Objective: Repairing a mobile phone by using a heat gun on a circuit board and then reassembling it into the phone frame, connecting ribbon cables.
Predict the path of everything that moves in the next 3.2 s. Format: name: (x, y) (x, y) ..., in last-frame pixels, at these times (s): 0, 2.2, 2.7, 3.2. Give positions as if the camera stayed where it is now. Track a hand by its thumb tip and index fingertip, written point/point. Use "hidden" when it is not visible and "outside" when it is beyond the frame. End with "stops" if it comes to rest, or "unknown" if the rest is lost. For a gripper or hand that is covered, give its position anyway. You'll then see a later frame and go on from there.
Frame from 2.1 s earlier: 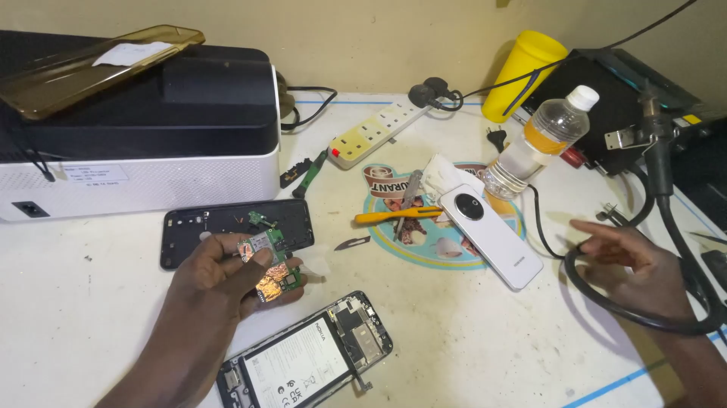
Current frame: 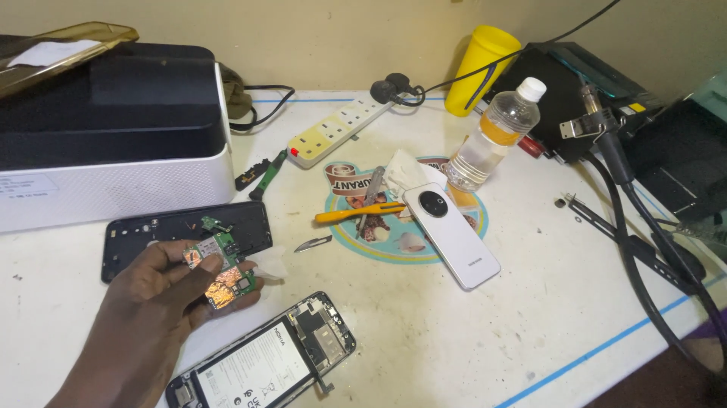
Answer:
green circuit board with copper foil: (220, 270) (233, 251) (218, 253) (196, 253)
left hand: (216, 255)/(214, 255) (238, 261)/(235, 234) (212, 266)/(213, 235) (192, 272)/(181, 234)

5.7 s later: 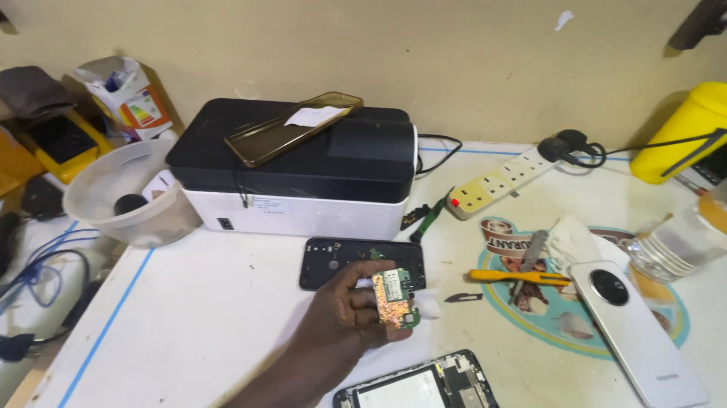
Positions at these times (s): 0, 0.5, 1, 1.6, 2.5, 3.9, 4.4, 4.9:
green circuit board with copper foil: (394, 298) (392, 285) (418, 284) stops
black heat gun: hidden hidden hidden (619, 346) (610, 372) (606, 374) (609, 378) (619, 372)
left hand: (408, 338)/(395, 271) (408, 331)/(393, 256) (431, 323)/(425, 252) (432, 327)/(427, 252) (420, 312)/(426, 256) (419, 307)/(425, 252) (413, 287)/(425, 258) (408, 278)/(421, 258)

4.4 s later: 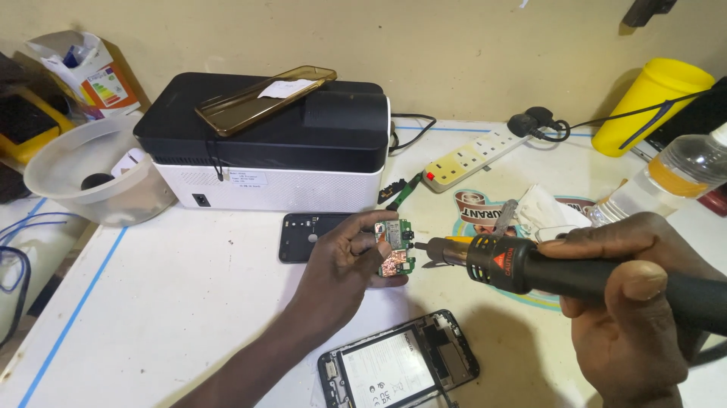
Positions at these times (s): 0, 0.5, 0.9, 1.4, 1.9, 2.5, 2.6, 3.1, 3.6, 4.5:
black heat gun: (557, 274) (564, 268) (561, 268) (563, 263) (546, 216) (553, 273) (555, 268) (568, 255) (561, 251) (568, 258)
left hand: (392, 244)/(403, 218) (387, 234)/(399, 218) (389, 234)/(399, 218) (381, 228)/(397, 213) (393, 252)/(394, 206) (389, 249)/(392, 208) (388, 249)/(392, 208) (385, 242)/(393, 208) (387, 238)/(395, 213) (402, 264)/(393, 212)
right hand: (640, 270)/(560, 251) (651, 267)/(569, 248) (654, 271)/(572, 247) (651, 260)/(571, 242) (566, 233)/(557, 189) (632, 257)/(554, 251) (643, 251)/(560, 243) (664, 245)/(570, 239) (666, 248)/(563, 229) (687, 247)/(591, 247)

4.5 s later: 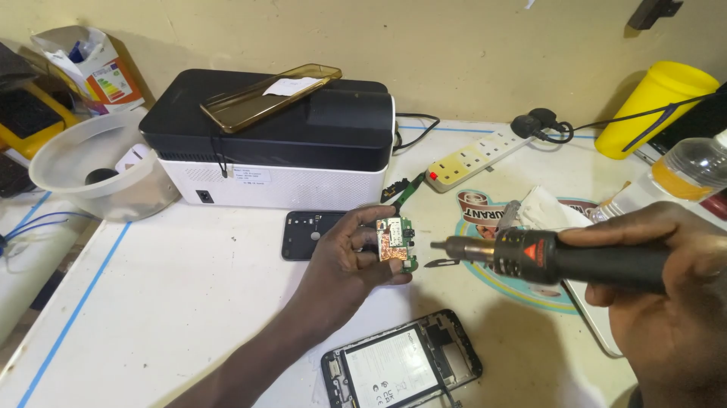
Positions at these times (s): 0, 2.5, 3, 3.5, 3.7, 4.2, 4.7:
left hand: (406, 264)/(397, 213) (397, 235)/(402, 223) (386, 232)/(400, 222) (394, 264)/(395, 197) (396, 268)/(401, 207) (405, 261)/(401, 223) (398, 250)/(396, 231)

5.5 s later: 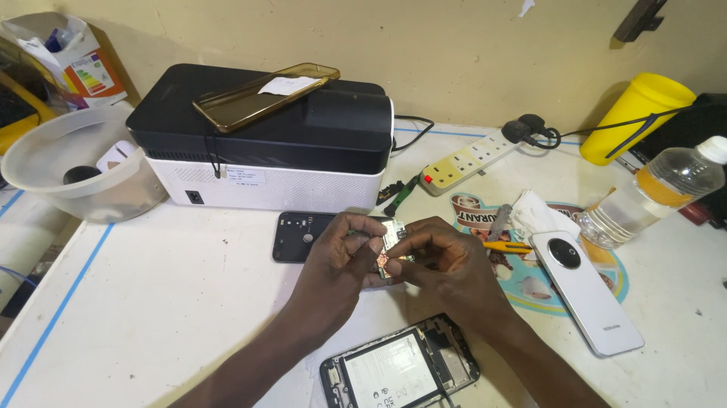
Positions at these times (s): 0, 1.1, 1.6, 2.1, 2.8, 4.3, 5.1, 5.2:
green circuit board with copper foil: (392, 247) (394, 245) (400, 259) (405, 264) (404, 263) (404, 269) stops
left hand: (382, 239)/(385, 236) (403, 277)/(379, 228) (397, 289)/(389, 227) (410, 294)/(404, 234) (406, 284)/(401, 228) (396, 291)/(403, 236) (413, 295)/(407, 237) (411, 295)/(406, 238)
right hand: (387, 268)/(392, 257) (393, 266)/(401, 257) (390, 247)/(398, 233) (396, 242)/(402, 236) (400, 238)/(400, 232) (392, 250)/(403, 239) stops

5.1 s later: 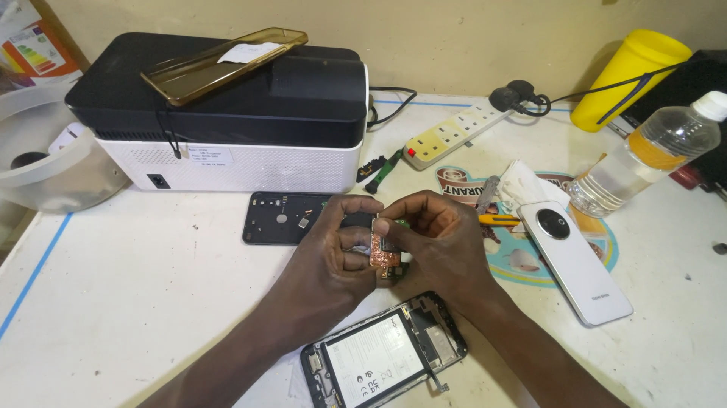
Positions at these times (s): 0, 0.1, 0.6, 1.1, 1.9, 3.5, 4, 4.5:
green circuit board with copper foil: (386, 248) (387, 248) (386, 242) (378, 234) (371, 231) (324, 206) (323, 211) (309, 199)
left hand: (395, 274)/(387, 214) (393, 274)/(386, 214) (396, 277)/(385, 209) (358, 225)/(374, 208) (374, 235)/(369, 203) (328, 209)/(318, 181) (327, 214)/(316, 187) (311, 203)/(303, 174)
right hand: (376, 225)/(383, 217) (377, 225)/(385, 217) (379, 221)/(384, 217) (408, 213)/(398, 202) (402, 232)/(397, 236) unknown

